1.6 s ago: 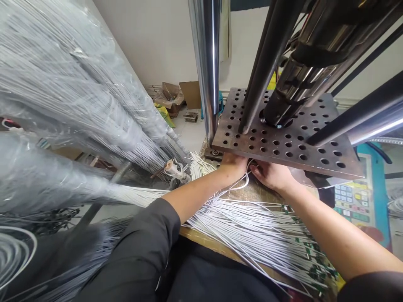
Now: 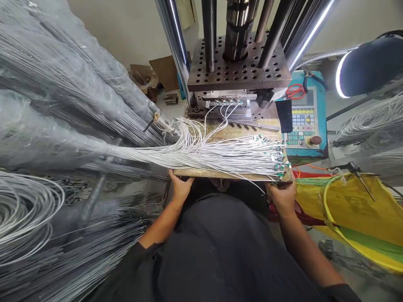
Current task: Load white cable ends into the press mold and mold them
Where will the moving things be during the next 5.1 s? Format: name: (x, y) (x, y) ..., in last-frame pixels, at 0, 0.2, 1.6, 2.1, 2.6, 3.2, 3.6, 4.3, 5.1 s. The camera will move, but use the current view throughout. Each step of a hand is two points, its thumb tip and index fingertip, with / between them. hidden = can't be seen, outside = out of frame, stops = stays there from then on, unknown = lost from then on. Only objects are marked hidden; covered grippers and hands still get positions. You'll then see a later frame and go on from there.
right hand: (264, 181)/(286, 168) (261, 178)/(286, 166) (262, 178)/(270, 166) (260, 176)/(270, 166) (262, 192)/(264, 187) (286, 162)/(291, 151) (279, 165)/(288, 154) (277, 165)/(283, 156) (278, 164)/(281, 157)

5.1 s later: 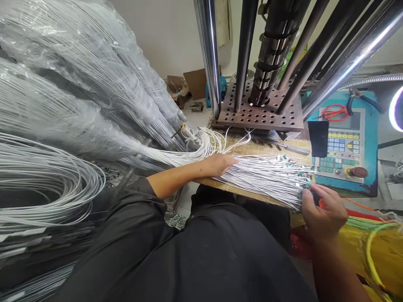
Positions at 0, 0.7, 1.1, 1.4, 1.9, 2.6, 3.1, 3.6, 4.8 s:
small bunch of white cables: hidden hidden (290, 166) (290, 168) (292, 169) (289, 164) (281, 166) (280, 169) (289, 178)
left hand: (229, 167)/(236, 168) (280, 168)/(269, 168) (299, 172)/(284, 169) (294, 172)/(283, 171) (295, 174)/(282, 176) (305, 166)/(284, 166) (293, 174)/(275, 173) (293, 178)/(277, 177) (308, 174)/(300, 181)
right hand: (304, 192)/(308, 185) (324, 207)/(336, 201) (326, 199)/(336, 187) (312, 170)/(320, 153) (307, 170)/(331, 156) (294, 172)/(287, 166) (286, 167)/(284, 155) (289, 168)/(287, 157) (295, 151)/(288, 146)

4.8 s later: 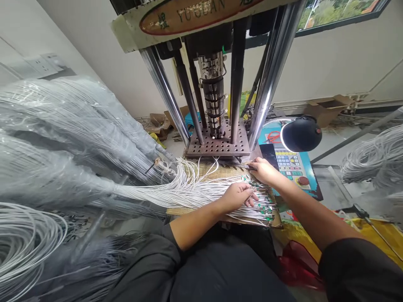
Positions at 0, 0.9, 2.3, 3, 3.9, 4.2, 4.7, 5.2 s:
long metal fixture bar: (244, 166) (258, 183) (255, 186) stops
small bunch of white cables: (247, 195) (246, 195) (249, 204) (249, 198) (243, 198) (243, 198) (242, 198) (242, 193)
left hand: (257, 189)/(256, 196) (256, 199)/(252, 200) (257, 205)/(255, 208) (263, 203)/(255, 204) (250, 200)/(246, 203) (249, 199)/(244, 203) (249, 198)/(243, 203) (250, 194)/(243, 200)
right hand: (252, 170)/(247, 167) (273, 197)/(267, 191) (270, 201)/(265, 192) (267, 204)/(264, 192) stops

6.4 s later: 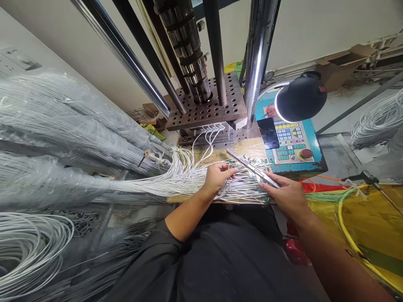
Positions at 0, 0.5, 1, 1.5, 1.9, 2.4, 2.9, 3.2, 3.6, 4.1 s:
left hand: (239, 169)/(232, 173) (242, 172)/(237, 172) (243, 172)/(242, 175) (243, 172)/(243, 177) (243, 171)/(244, 174) (237, 161)/(235, 172) (237, 168)/(235, 172) (238, 168)/(234, 172) (239, 166)/(236, 168) (201, 145)/(196, 139)

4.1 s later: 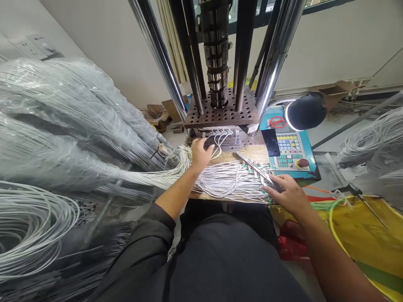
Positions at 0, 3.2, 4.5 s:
long metal fixture bar: (220, 133) (220, 145) (215, 147)
small bunch of white cables: (215, 147) (190, 155) (183, 159)
small bunch of white cables: (237, 174) (237, 174) (242, 167)
left hand: (213, 145)/(208, 139) (175, 134)/(177, 136) (246, 168)/(251, 165)
right hand: (264, 187)/(268, 176) (233, 144)/(235, 143) (264, 182)/(263, 174)

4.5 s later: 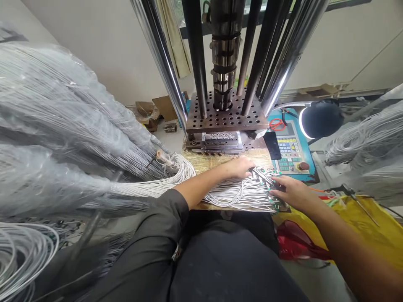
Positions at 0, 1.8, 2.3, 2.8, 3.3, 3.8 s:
small bunch of white cables: (247, 173) hidden hidden (222, 158) (220, 156) (219, 154)

